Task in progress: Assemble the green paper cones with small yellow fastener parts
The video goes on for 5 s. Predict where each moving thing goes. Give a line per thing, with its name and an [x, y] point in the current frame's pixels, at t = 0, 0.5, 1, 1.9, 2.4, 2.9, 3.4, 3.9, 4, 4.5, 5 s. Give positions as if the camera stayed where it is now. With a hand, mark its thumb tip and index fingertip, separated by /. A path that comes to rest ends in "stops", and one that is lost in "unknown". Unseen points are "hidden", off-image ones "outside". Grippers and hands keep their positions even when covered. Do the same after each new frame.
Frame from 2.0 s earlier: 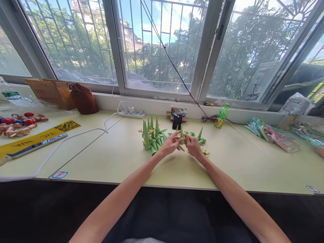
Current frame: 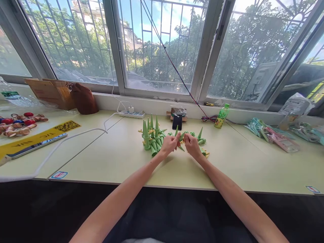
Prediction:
green paper cone with yellow fasteners: [182, 137] [182, 138] [182, 140] [184, 144] [183, 146] [183, 146] stops
left hand: [181, 133]/[180, 147] [184, 134]/[181, 148] [184, 136]/[182, 147] [186, 140]/[181, 147] [187, 142]/[181, 146] [187, 142]/[181, 145] [187, 143]/[182, 145] [186, 142]/[182, 145] [186, 143]/[182, 146] [186, 142]/[182, 145] [185, 137]/[180, 145]

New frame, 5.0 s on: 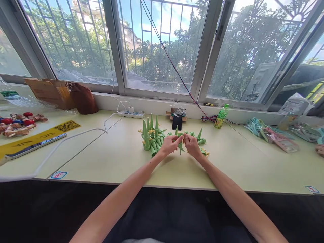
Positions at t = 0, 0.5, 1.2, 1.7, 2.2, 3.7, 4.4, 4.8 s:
left hand: [184, 137]/[180, 145] [183, 136]/[181, 135] [180, 133]/[178, 135] [179, 134]/[180, 136] [181, 135]/[182, 136] [181, 136]/[181, 138] [180, 134]/[180, 136] [181, 143]/[183, 143]
right hand: [184, 134]/[186, 143] [182, 135]/[184, 143] [181, 136]/[183, 144] [180, 138]/[179, 136] [179, 139]/[177, 140] [178, 139]/[179, 142] [179, 137]/[179, 138] [187, 133]/[183, 137]

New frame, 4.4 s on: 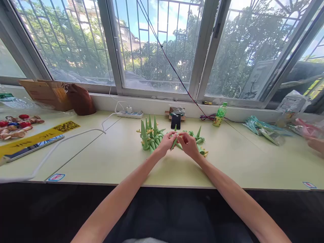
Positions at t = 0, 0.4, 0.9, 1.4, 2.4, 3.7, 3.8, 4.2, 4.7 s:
green paper cone with yellow fasteners: [174, 143] [176, 141] [177, 152] stops
left hand: [179, 133]/[179, 135] [180, 142]/[182, 142] [179, 144]/[179, 145] [176, 141]/[177, 141] stops
right hand: [178, 136]/[177, 137] [186, 132]/[182, 136] [185, 132]/[182, 138] [183, 135]/[182, 136] [180, 142]/[178, 143] [178, 138]/[177, 137] stops

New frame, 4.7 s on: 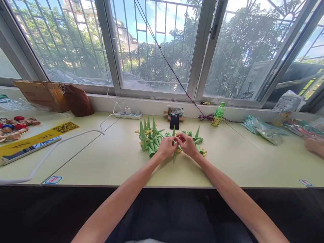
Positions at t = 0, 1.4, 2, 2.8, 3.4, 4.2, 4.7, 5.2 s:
green paper cone with yellow fasteners: [175, 153] [175, 144] [175, 145] [174, 150] [174, 149] [174, 142] stops
left hand: [177, 142]/[177, 143] [177, 143]/[178, 144] [177, 143]/[178, 145] [177, 144]/[178, 145] [177, 145]/[178, 144] [177, 143]/[177, 142] [175, 138]/[175, 136] [173, 134]/[172, 133]

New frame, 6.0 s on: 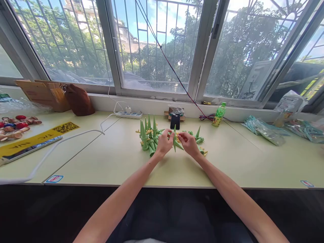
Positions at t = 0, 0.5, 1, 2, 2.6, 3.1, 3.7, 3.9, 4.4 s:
green paper cone with yellow fasteners: [175, 142] [174, 136] stops
left hand: [174, 133]/[174, 134] [179, 140]/[176, 132] stops

